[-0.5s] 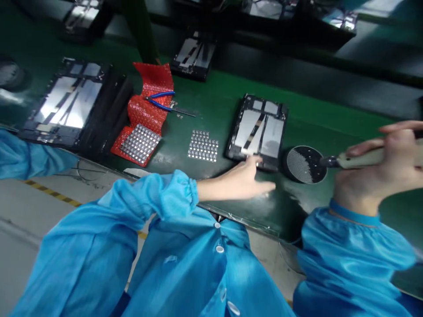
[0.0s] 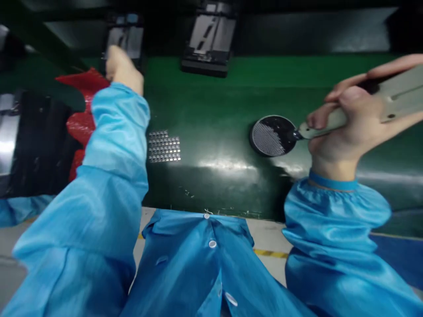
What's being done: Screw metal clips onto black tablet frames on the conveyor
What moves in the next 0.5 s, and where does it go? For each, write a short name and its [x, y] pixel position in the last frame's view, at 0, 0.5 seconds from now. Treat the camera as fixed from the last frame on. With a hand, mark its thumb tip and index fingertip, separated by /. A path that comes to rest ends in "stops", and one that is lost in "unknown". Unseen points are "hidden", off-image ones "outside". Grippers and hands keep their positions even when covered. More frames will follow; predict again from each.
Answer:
grey electric screwdriver: [370, 104] [380, 106]
black tablet frame: [137, 41] [153, 32]
right hand: [351, 83]/[363, 77] [334, 93]/[356, 82]

